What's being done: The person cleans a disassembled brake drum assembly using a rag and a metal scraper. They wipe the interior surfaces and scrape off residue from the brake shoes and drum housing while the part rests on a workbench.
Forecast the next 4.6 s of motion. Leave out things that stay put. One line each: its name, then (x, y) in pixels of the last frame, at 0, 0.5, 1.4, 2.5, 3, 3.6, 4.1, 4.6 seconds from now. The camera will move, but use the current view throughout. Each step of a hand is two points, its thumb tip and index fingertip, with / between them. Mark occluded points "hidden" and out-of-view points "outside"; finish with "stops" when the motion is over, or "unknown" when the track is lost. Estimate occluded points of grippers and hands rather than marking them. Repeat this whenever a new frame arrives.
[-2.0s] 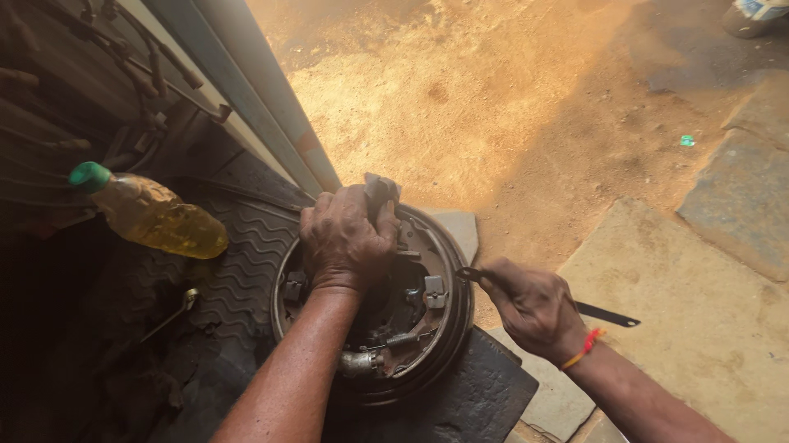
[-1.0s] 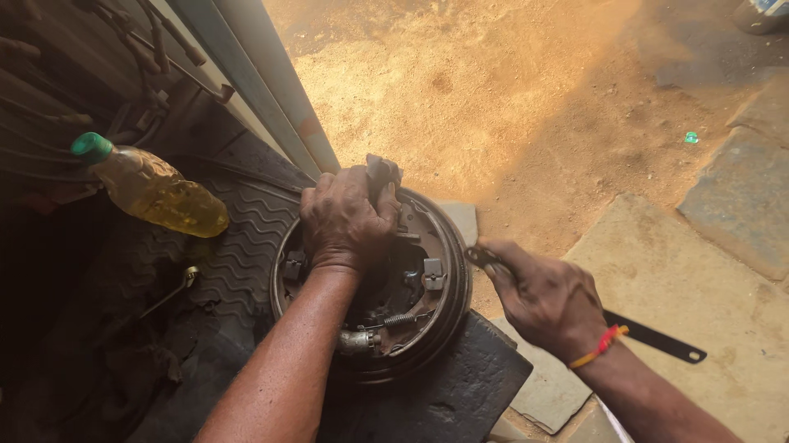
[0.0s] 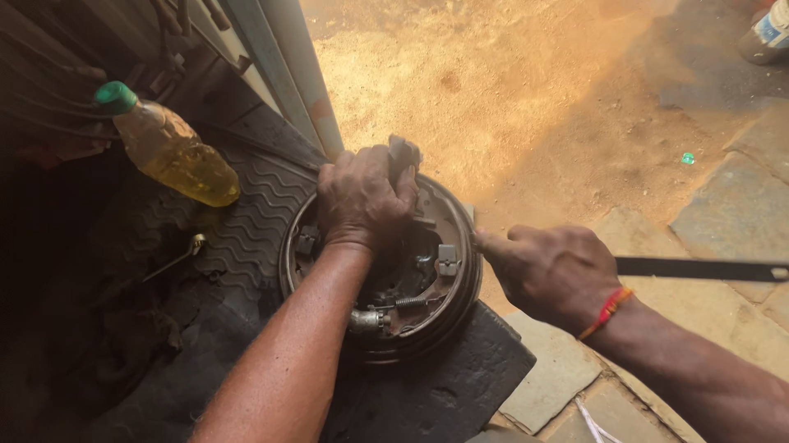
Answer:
flat black metal scraper blade: (639, 266) (639, 270) (638, 291) (630, 268) (618, 309) (609, 357) (614, 358) (611, 344)
left hand: (408, 171)/(390, 170) (407, 173)/(390, 166) (404, 171)/(389, 165) (403, 169)/(385, 168) (405, 169)/(386, 163) stops
right hand: (488, 240)/(461, 235) (489, 252)/(480, 250) (488, 290)/(478, 272) (477, 247)/(487, 258) (481, 259)/(487, 268) (477, 280)/(484, 282) (470, 273)/(478, 285) (477, 276)/(485, 283)

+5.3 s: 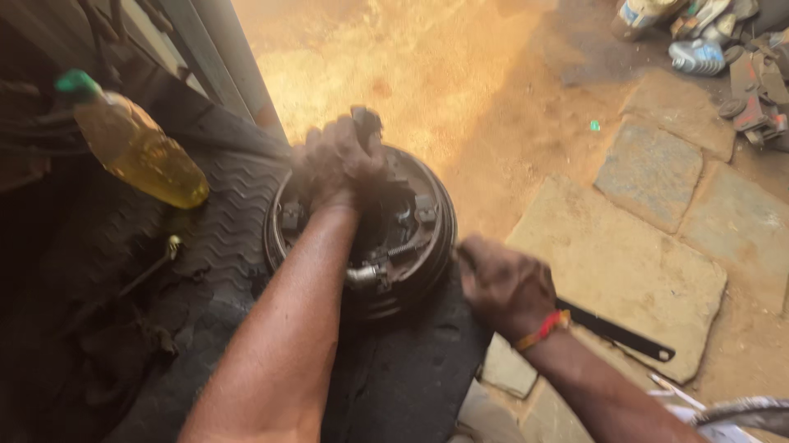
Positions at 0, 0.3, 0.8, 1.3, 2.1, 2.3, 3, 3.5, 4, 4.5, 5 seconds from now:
flat black metal scraper blade: (573, 314) (571, 325) (574, 322) (556, 349) (583, 330) (588, 320) (573, 287) (576, 253) (567, 276) (576, 288) (579, 300)
left hand: (370, 134)/(355, 137) (371, 140)/(354, 141) (373, 146)/(357, 147) (370, 149)/(354, 151) (371, 147)/(354, 153) (373, 147)/(359, 153) stops
right hand: (456, 250)/(461, 253) (457, 261)/(465, 268) (455, 273)/(456, 276) (442, 288)/(443, 291) (488, 274)/(481, 244) (490, 272)/(481, 243) (472, 264)/(462, 242) (470, 215)/(468, 210) (457, 237)/(457, 232) (460, 258)/(456, 257) (464, 264)/(464, 261)

